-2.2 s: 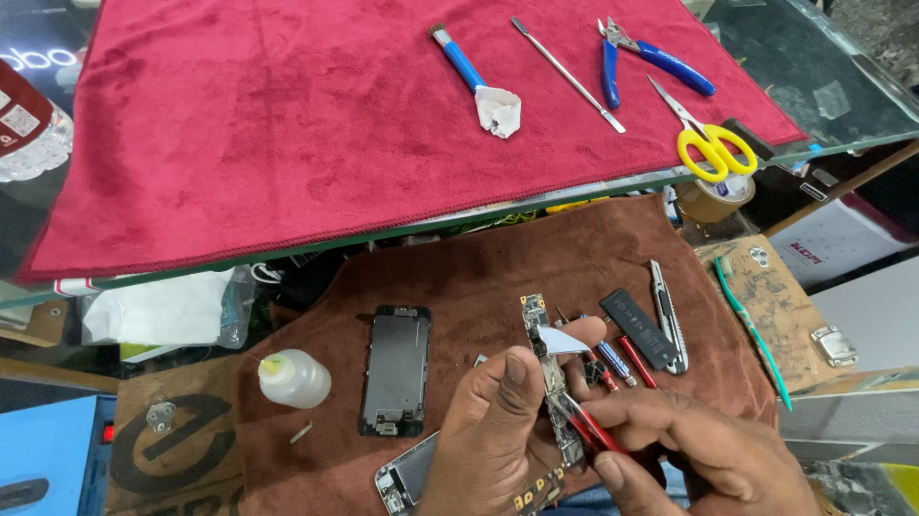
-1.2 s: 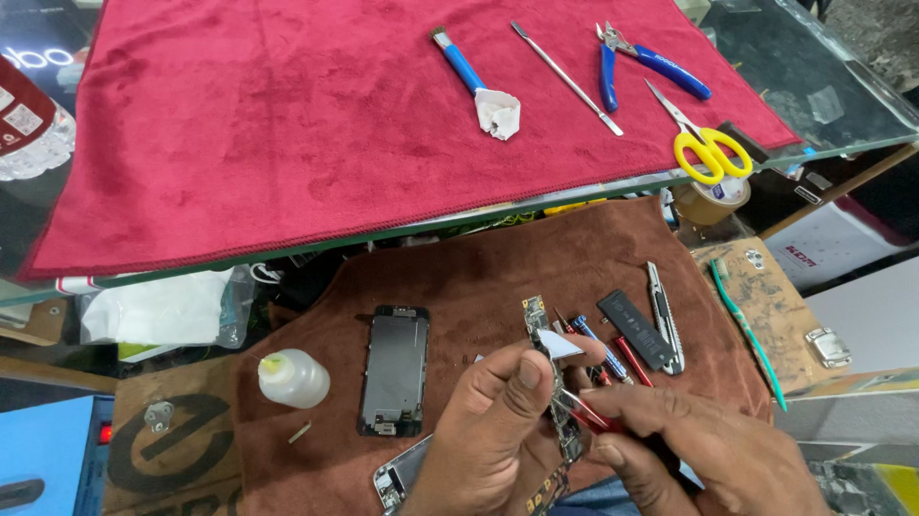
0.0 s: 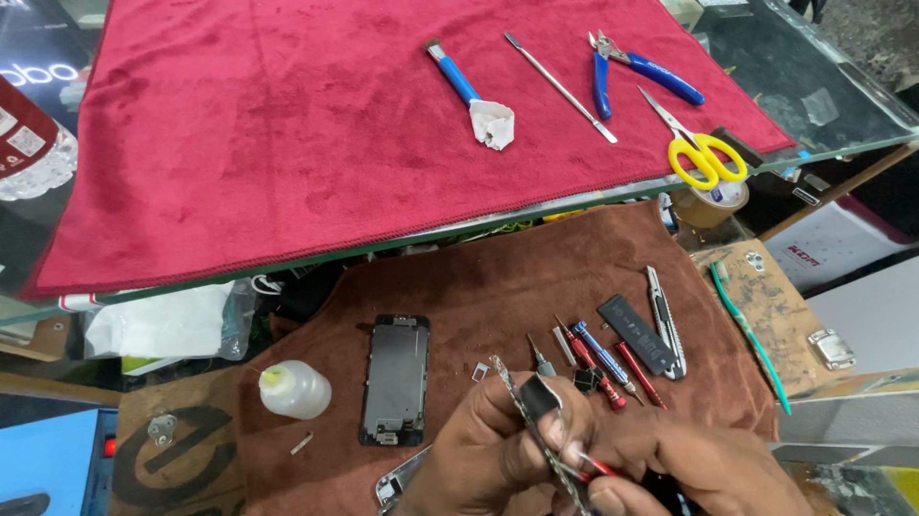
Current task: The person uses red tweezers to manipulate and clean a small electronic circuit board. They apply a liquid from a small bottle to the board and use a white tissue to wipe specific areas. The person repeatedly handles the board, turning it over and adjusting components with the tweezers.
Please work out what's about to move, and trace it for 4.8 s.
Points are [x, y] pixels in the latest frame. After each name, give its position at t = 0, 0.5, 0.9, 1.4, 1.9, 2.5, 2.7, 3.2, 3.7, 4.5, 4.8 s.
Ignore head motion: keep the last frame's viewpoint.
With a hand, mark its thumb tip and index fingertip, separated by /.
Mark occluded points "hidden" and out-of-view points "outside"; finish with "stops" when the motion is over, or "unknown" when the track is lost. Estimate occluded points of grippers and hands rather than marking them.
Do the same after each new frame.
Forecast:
phone circuit board: [537, 434] [518, 440] [514, 443] [577, 455] [580, 397] [593, 370] [551, 359] [534, 337] [535, 336] [327, 310] [442, 330]
red tweezers: [597, 467] [589, 480] [585, 476] [818, 392] [679, 465] [650, 389] [626, 378] [617, 372] [584, 386] [610, 405] [619, 412]
small squeeze bottle with yellow cap: [294, 390] [294, 390] [294, 390] [294, 390] [294, 390] [294, 390] [294, 390] [294, 390] [294, 390] [229, 404] [204, 429]
small white and black film piece: [538, 397] [524, 418] [522, 415] [590, 429] [607, 367] [593, 403] [590, 412] [573, 397] [559, 422] [578, 436] [584, 441]
left hand: [534, 438]/[552, 437] [527, 462]/[537, 463] [519, 461]/[532, 463] [585, 463]/[603, 473] [572, 401]/[589, 366] [586, 403]/[591, 372] [572, 373]/[576, 359] [554, 359]/[558, 350] [542, 344]/[547, 359] [297, 258]/[321, 264] [419, 303]/[438, 314]
right hand: [600, 490]/[603, 468] [595, 497]/[604, 472] [584, 494]/[599, 477] [736, 407]/[731, 403] [615, 419]/[610, 388] [608, 395]/[607, 383] [594, 393]/[579, 377] [593, 388]/[571, 379] [573, 409]/[570, 426] [564, 485]/[560, 483] [605, 429]/[588, 422]

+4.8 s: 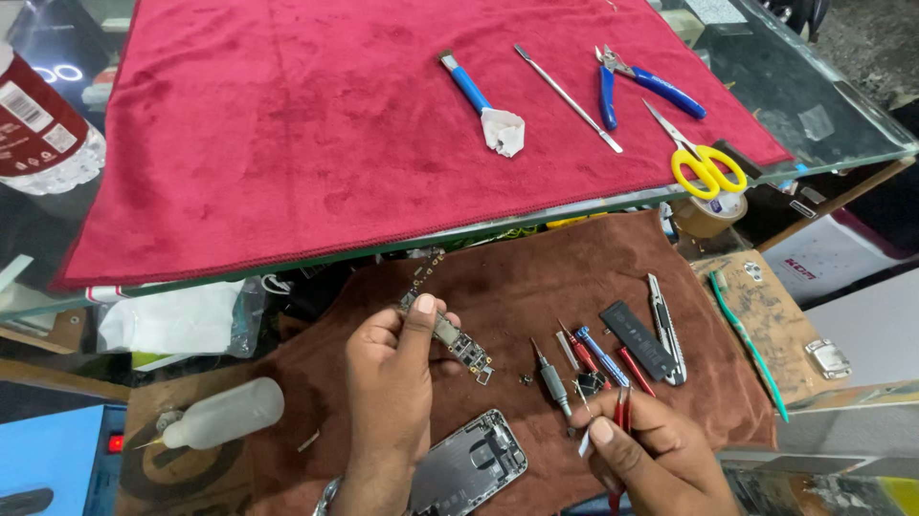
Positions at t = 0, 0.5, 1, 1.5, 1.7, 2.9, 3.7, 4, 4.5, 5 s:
phone circuit board: [448, 333] [419, 316] [188, 399] [187, 433] [139, 444] [435, 382] [520, 417] [543, 422] [546, 423] [617, 455]
red tweezers: [620, 416] [586, 392] [564, 337] [595, 363] [590, 368] [607, 365] [610, 445] [625, 461] [629, 451] [696, 377]
small squeeze bottle with yellow cap: [227, 416] [227, 416] [227, 416] [237, 439] [229, 440] [177, 463] stops
small white and black film piece: [586, 444] [553, 399] [556, 353] [560, 368] [558, 369] [573, 377] hidden hidden hidden hidden
left hand: [426, 305]/[444, 317] [429, 320]/[435, 337] [210, 391]/[164, 404] [220, 430]/[156, 451] [238, 421]/[151, 437] [413, 369]/[438, 339] [479, 403]/[519, 348] [510, 425]/[543, 369] [508, 424]/[547, 369] [581, 495]/[601, 434]
right hand: [606, 433]/[589, 426] [571, 403]/[559, 379] [563, 345]/[558, 350] [565, 363]/[555, 353] [568, 369]/[557, 358] [580, 372]/[568, 366] [596, 464]/[578, 422] [595, 488]/[583, 470] [610, 477]/[598, 475] [731, 378]/[657, 355]

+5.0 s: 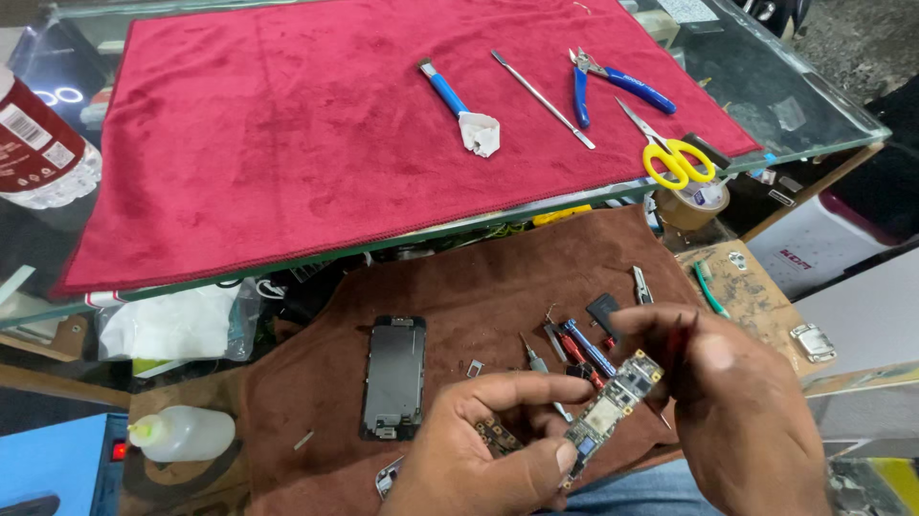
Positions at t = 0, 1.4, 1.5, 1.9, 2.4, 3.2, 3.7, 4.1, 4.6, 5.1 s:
phone circuit board: [603, 416] [541, 362] [542, 365] [545, 372] [554, 384] [545, 383] [547, 387] [544, 386] [560, 400] [545, 390]
red tweezers: [679, 344] [615, 400] [598, 403] [587, 414] [594, 423] [584, 418] [578, 429] [578, 424] [581, 452] [576, 423]
left hand: [568, 452]/[589, 399] [535, 390]/[540, 341] [536, 390]/[542, 347] [549, 400]/[544, 349] [562, 383]/[585, 376] [552, 382]/[572, 377] [546, 383]/[577, 372] [550, 386]/[576, 375] [560, 403]/[593, 394] [550, 389]/[565, 386]
right hand: [711, 341]/[642, 326] [624, 410]/[593, 372] [604, 414]/[591, 373] [587, 420]/[580, 391] [596, 432]/[588, 418] [593, 427]/[576, 398] [595, 431]/[559, 452] [585, 432]/[573, 415] [589, 443]/[567, 473] [583, 430]/[569, 405]

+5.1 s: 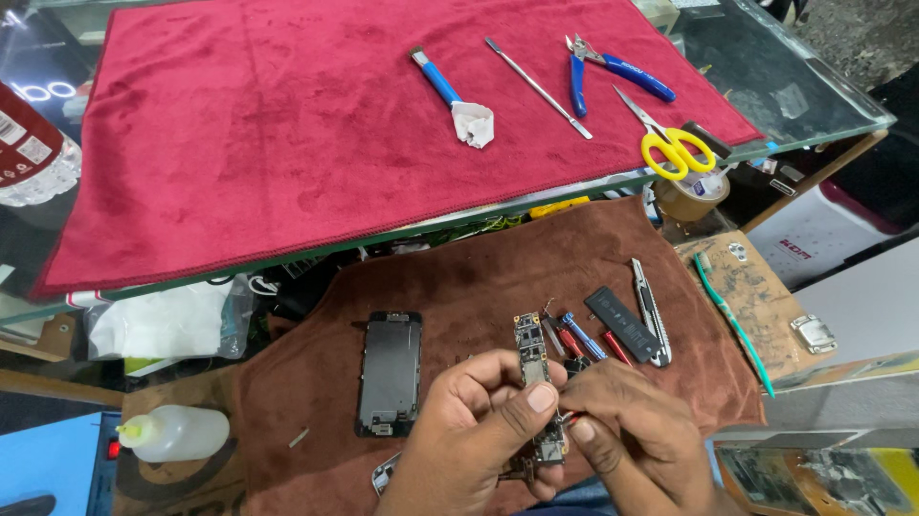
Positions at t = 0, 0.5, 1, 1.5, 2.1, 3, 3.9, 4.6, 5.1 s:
phone circuit board: [538, 384] [540, 387] [537, 385] [536, 381] [527, 361] [559, 395] [546, 383] [535, 377] [543, 383]
red tweezers: [570, 417] [563, 430] [566, 425] [562, 418] [554, 397] [575, 439] [567, 422] [556, 411] [566, 415]
left hand: [543, 383]/[558, 380] [540, 391]/[568, 383] [540, 387]/[561, 382] [542, 383]/[563, 375] [529, 361]/[549, 361] [560, 389]/[595, 395] [547, 384]/[574, 377] [537, 368]/[565, 371] [542, 374]/[577, 371]
right hand: [577, 424]/[562, 399] [575, 438]/[556, 452] [583, 437]/[554, 419] [573, 432]/[552, 422] [564, 411]/[548, 385] [589, 427]/[599, 461] [582, 437]/[564, 420] [573, 430]/[553, 411] [578, 428]/[563, 412]

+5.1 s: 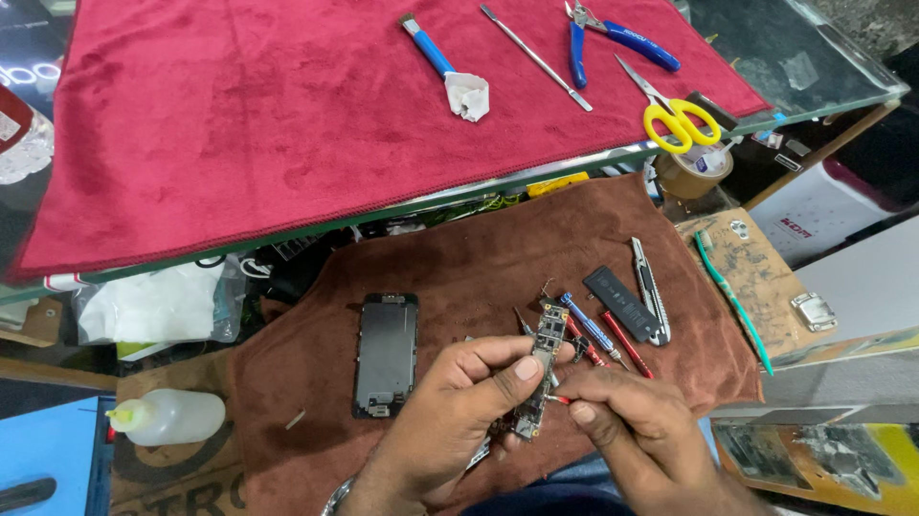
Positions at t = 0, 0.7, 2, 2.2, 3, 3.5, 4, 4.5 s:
phone circuit board: [540, 368] [522, 357] [508, 332] [485, 316] [493, 340] [476, 332] [519, 356] [530, 365]
red tweezers: [563, 401] [600, 399] [598, 360] [599, 362] [596, 323] [565, 361] [568, 370] [565, 373]
left hand: [538, 360]/[575, 357] [513, 358]/[547, 336] [506, 332]/[527, 318] [484, 322]/[498, 304] [485, 324]/[494, 333] [472, 328]/[450, 335] [510, 343]/[509, 319] [508, 342]/[499, 344]
right hand: [575, 414]/[560, 397] [612, 374]/[587, 375] [600, 336]/[602, 338] [596, 323]/[599, 333] [608, 321]/[598, 309] [562, 384]/[552, 349] [583, 398]/[571, 358] [583, 399]/[569, 365]

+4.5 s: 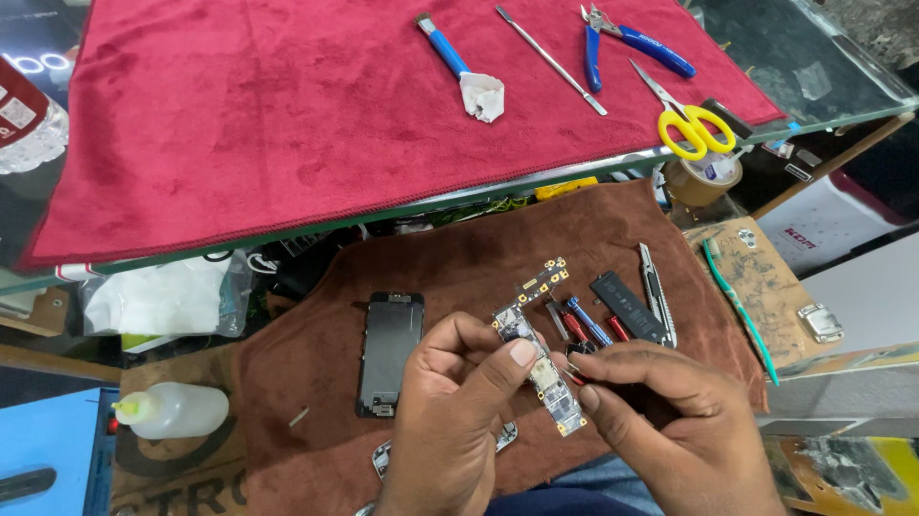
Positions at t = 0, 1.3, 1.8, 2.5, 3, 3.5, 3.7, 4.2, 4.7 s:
phone circuit board: [540, 367] [554, 369] [558, 371] [554, 375] [554, 379] [570, 398] stops
red tweezers: [573, 376] [580, 386] [581, 382] [579, 389] [583, 394] [634, 408] [632, 408] [636, 401] [637, 401]
left hand: [518, 343]/[508, 345] [537, 352]/[525, 343] [552, 369]/[530, 362] [542, 364]/[524, 354] [537, 358]/[529, 349] [562, 374]/[551, 362] [562, 372]/[553, 359] [561, 367]/[554, 356] [565, 369]/[572, 354]
right hand: [591, 401]/[576, 367] [595, 415]/[583, 377] [592, 409]/[586, 374] [589, 412]/[579, 379] [586, 418]/[581, 379] [599, 378]/[584, 368] [606, 380]/[591, 375] [596, 391]/[589, 379] [593, 402]/[589, 386]

